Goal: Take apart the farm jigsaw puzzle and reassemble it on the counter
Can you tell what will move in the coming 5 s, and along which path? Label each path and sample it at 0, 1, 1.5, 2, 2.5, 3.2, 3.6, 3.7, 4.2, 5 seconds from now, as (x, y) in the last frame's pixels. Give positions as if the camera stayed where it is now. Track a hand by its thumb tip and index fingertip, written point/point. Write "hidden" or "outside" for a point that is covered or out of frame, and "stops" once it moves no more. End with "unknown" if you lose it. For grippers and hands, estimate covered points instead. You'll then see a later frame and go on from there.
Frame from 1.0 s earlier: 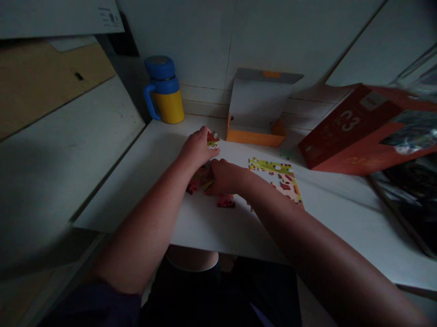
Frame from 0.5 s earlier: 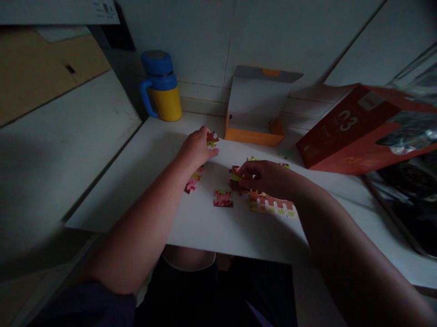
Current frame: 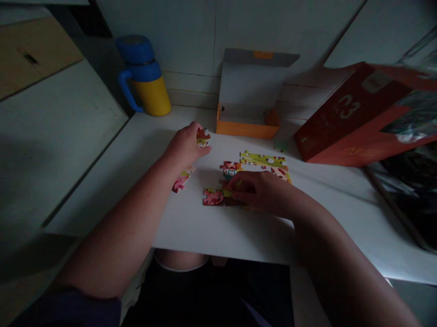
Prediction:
right hand: (239, 196)/(230, 191) (234, 197)/(234, 194) (234, 212)/(233, 196) (238, 208)/(233, 194) (234, 207)/(225, 196) (218, 208)/(217, 189) (217, 205)/(215, 189) (217, 205)/(215, 188) (223, 204)/(219, 195) (222, 205)/(216, 200)

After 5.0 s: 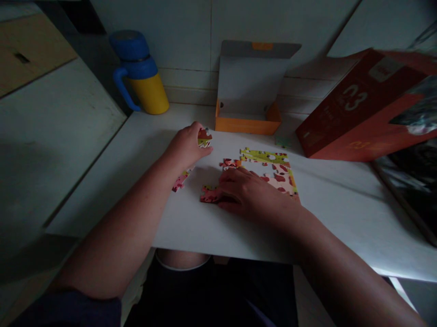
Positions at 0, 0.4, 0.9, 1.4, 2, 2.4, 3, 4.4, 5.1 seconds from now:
stack of puzzle pieces: (204, 139) (205, 139) (205, 140) (225, 160) (217, 153) (212, 147) (211, 148) (208, 142) (208, 143)
brown and lime puzzle piece: hidden hidden hidden (228, 159) (236, 157) (237, 158) (219, 170) (212, 178) (210, 179)
left hand: (211, 149)/(205, 135) (211, 150)/(205, 134) (212, 150)/(207, 135) (230, 170)/(234, 151) (222, 161)/(225, 145) (217, 154)/(217, 143) (215, 155)/(216, 143) (214, 150)/(210, 139) (214, 150)/(211, 139)
right hand: (222, 204)/(216, 198) (243, 167)/(237, 168) (237, 191)/(243, 189) (236, 170)/(240, 153) (241, 169)/(244, 152) (243, 169)/(244, 153) (226, 179)/(227, 166) (214, 188)/(213, 172) (218, 184)/(214, 176)

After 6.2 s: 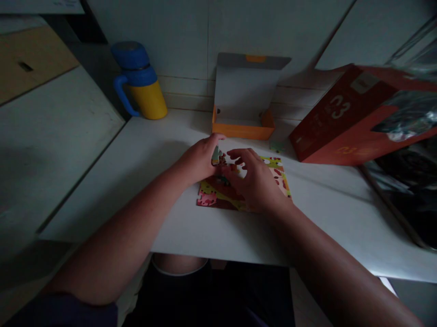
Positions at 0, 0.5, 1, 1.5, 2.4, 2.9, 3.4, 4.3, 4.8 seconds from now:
stack of puzzle pieces: (217, 157) (223, 166) (220, 165) (220, 167) (211, 154) (211, 155) (212, 157) (213, 157) (220, 164)
pale green sky puzzle piece: hidden hidden (229, 157) (228, 162) (267, 136) (255, 146) (244, 146) stops
left hand: (220, 166)/(225, 141) (226, 174)/(238, 146) (226, 172)/(232, 149) (225, 173)/(230, 158) (218, 162)/(216, 149) (218, 162)/(216, 152) (220, 164)/(217, 153) (220, 165)/(217, 153) (225, 171)/(225, 159)
right hand: (227, 169)/(226, 157) (229, 170)/(229, 163) (233, 168)/(237, 162) (235, 164)/(237, 155) (274, 133)/(272, 135) (266, 146)/(262, 147) (255, 144)/(251, 143) (249, 151)/(245, 145) (240, 160)/(239, 153)

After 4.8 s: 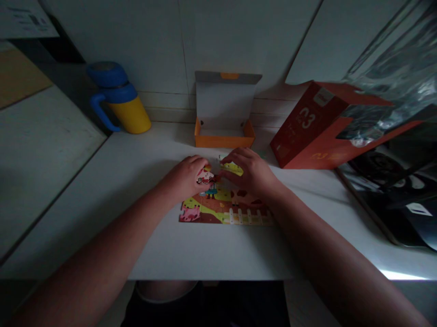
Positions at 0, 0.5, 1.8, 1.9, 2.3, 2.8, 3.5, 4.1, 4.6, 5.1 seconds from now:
cow head puzzle piece: (206, 175) (213, 174) (232, 179) stops
left hand: (209, 183)/(208, 171) (209, 186)/(216, 162) (209, 182)/(209, 168) stops
right hand: (222, 172)/(222, 165) (213, 185)/(211, 165) (232, 176)/(232, 175) (232, 177)/(233, 176) (230, 182)/(230, 176) (228, 184)/(229, 175) (238, 174)/(233, 169) (233, 178)/(228, 175) (237, 175)/(228, 172) (236, 175)/(227, 172)

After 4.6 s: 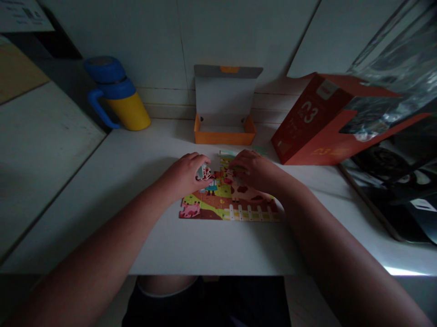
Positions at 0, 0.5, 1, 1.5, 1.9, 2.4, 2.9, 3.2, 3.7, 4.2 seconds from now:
right hand: (237, 171)/(229, 169) (236, 171)/(228, 168) (238, 169)/(228, 168) (238, 169)/(225, 170) (239, 170)/(225, 171) (240, 171)/(226, 172) (230, 177)/(227, 171) (228, 181)/(226, 171) (228, 182)/(224, 174) (229, 184)/(222, 176)

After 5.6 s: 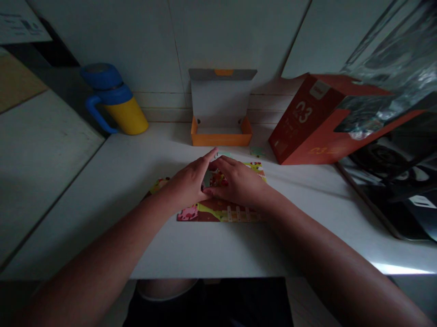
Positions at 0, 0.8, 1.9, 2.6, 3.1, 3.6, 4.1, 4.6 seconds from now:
pale green puzzle piece with red edge: (209, 179) (222, 163) (209, 156) stops
left hand: (209, 189)/(217, 150) (214, 189)/(215, 170) (208, 192)/(211, 179) stops
right hand: (207, 191)/(207, 169) (231, 168)/(228, 160) (219, 155)/(212, 151) (212, 160)/(212, 151) (216, 160)/(213, 152) (216, 160)/(213, 154) (216, 161)/(214, 156) (215, 173)/(212, 169)

